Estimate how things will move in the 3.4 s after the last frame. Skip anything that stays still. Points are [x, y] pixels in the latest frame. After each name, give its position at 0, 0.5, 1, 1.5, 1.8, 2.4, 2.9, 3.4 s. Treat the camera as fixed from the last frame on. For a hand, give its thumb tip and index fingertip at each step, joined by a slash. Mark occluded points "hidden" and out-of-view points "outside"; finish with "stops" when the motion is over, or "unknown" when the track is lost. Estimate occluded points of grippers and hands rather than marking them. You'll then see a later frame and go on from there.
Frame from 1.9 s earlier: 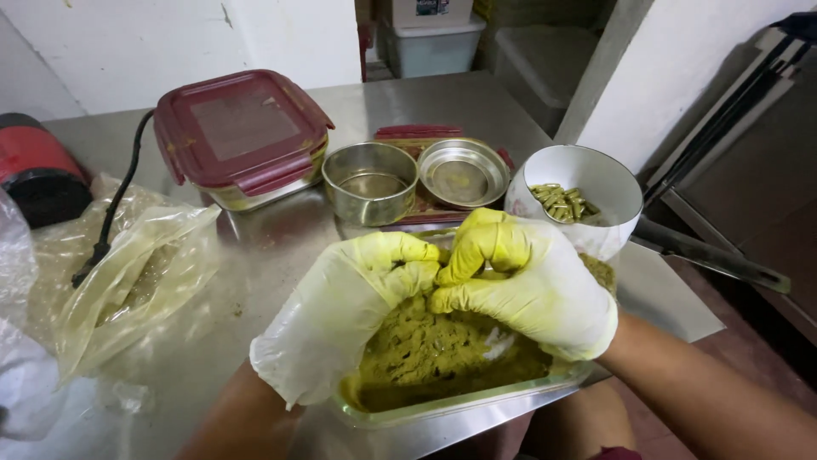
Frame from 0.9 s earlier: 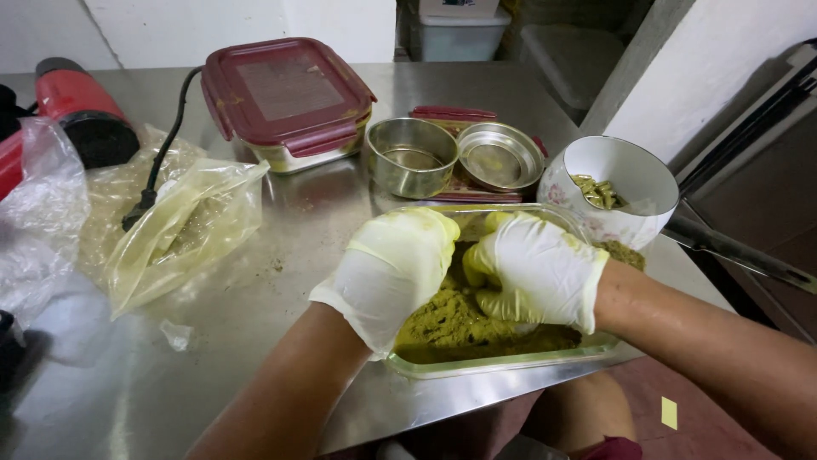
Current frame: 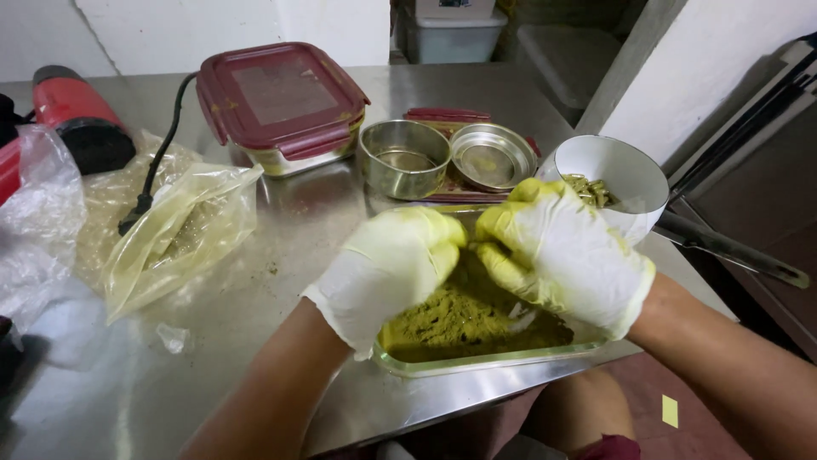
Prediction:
left hand: [458, 256]/[466, 242] [434, 249]/[439, 252] [420, 258]/[427, 257] [412, 269]/[426, 265] [436, 265]/[443, 257] [465, 258]/[480, 226] [461, 234]/[459, 246] [454, 240]/[458, 243]
right hand: [480, 256]/[492, 250] [605, 158]/[613, 159] [502, 313]/[454, 297] [467, 309]/[434, 296] [472, 271]/[467, 264] [467, 243]/[475, 221] [474, 231]/[456, 253] [480, 235]/[442, 238]

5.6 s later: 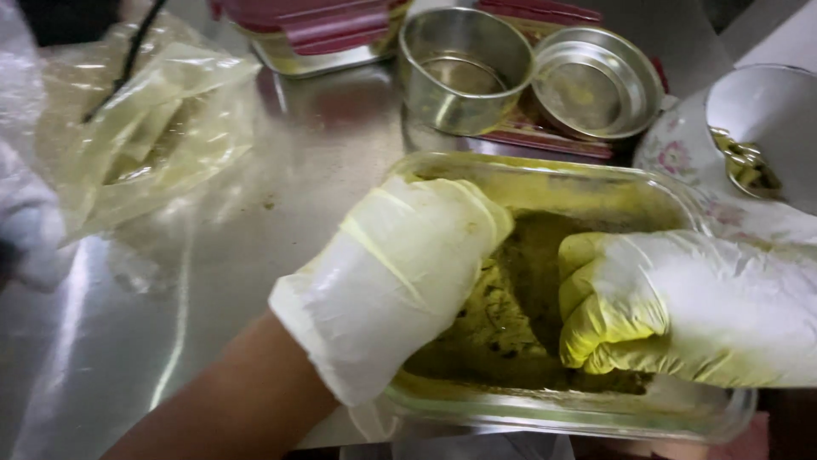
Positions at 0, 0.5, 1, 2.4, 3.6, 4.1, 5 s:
left hand: [435, 268]/[459, 246] [448, 261]/[476, 240] [462, 251]/[479, 224] [462, 224]/[496, 216] [468, 205]/[498, 209] [447, 202]/[490, 211] [448, 204]/[488, 208]

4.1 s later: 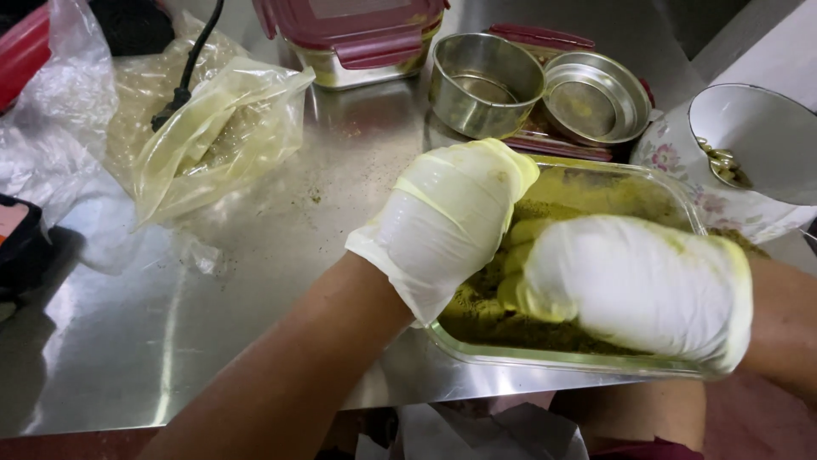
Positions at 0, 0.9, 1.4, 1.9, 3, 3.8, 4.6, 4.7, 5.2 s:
green powder capsule: hidden hidden [605, 208] [608, 199] [603, 194] [608, 191] [593, 198] [588, 194] [585, 206]
left hand: [470, 195]/[507, 201] [470, 197]/[505, 199] [554, 194]/[567, 181] [593, 203]/[599, 175] [591, 207]/[595, 182] [595, 197]/[601, 179] [578, 196]/[591, 182] [569, 202]/[582, 187] [560, 218]/[569, 196]
right hand: [529, 280]/[468, 250] [524, 360]/[528, 348] [622, 209]/[610, 195] [627, 198]/[615, 185] [625, 192]/[622, 187] [625, 189]/[629, 203] [635, 204]/[613, 197] [637, 200]/[609, 197] [617, 210]/[611, 202]

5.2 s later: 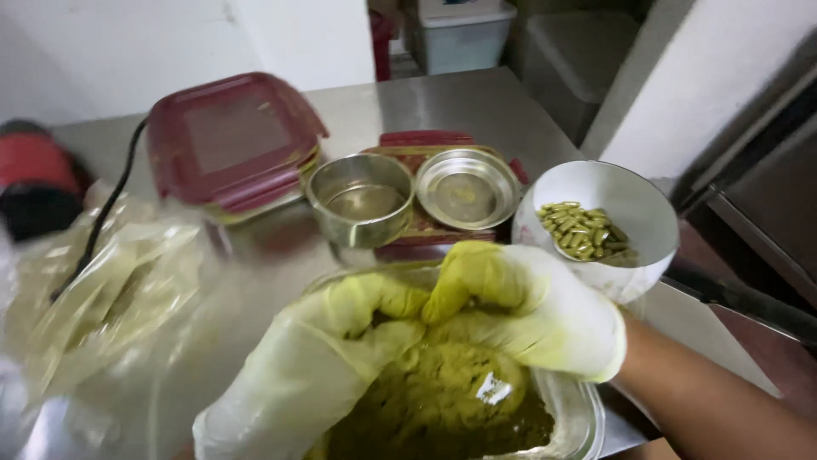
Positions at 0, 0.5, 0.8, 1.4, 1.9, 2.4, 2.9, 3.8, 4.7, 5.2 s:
left hand: [409, 332]/[421, 305] [431, 247]/[430, 252] [568, 194]/[575, 181] [353, 428]/[350, 413] [422, 409]/[403, 355] [403, 372]/[409, 349] [372, 343]/[401, 334] [404, 353]/[405, 330] [383, 277]/[392, 265] [390, 396]/[403, 383]
right hand: [438, 327]/[433, 319] [449, 385]/[445, 369] [453, 371]/[426, 336] [446, 364]/[445, 359] [451, 345]/[445, 336] [454, 343]/[445, 333] [457, 341]/[454, 336] [450, 346]/[438, 332] [436, 358]/[441, 350] [442, 353]/[436, 344]

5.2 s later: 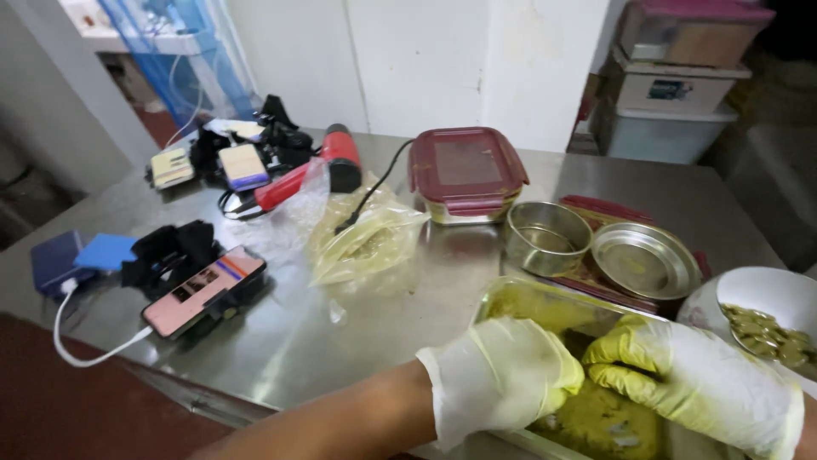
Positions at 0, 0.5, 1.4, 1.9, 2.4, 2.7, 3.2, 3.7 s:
yellowish plastic bag of empty capsules: [364, 239] [364, 239] [373, 223] [375, 231] [385, 234] [388, 241] [377, 246] [377, 246]
left hand: [542, 390]/[554, 387] [372, 247]/[386, 228] [401, 242]/[411, 230] [389, 258]/[418, 243] [404, 251]/[408, 219] [386, 222]/[377, 182] [583, 338]/[569, 326] [589, 335]/[594, 338]
right hand: [595, 381]/[587, 376] [598, 381]/[584, 371] [596, 378]/[581, 367] [599, 381]/[586, 371] [594, 378]/[612, 390] [598, 377]/[613, 384] [603, 368]/[624, 379] [598, 340]/[588, 323]

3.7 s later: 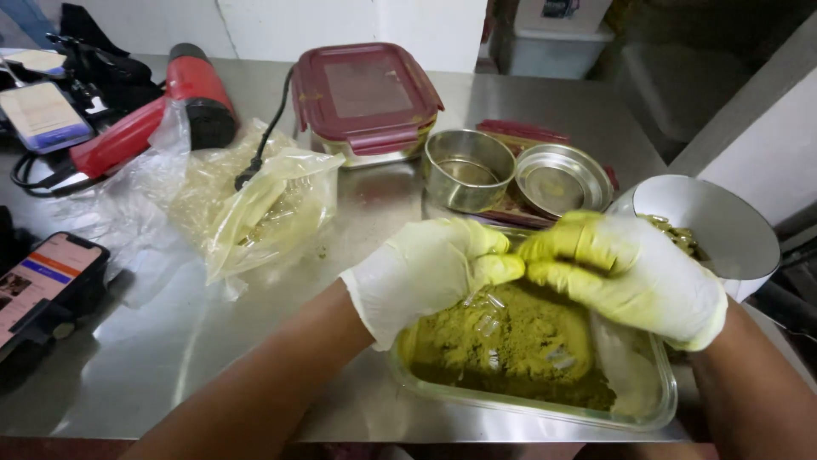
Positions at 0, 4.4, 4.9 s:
left hand: [522, 273]/[526, 273] [490, 261]/[492, 245] [493, 261]/[492, 263]
right hand: [532, 276]/[521, 259] [291, 173]/[298, 253] [537, 308]/[536, 323]

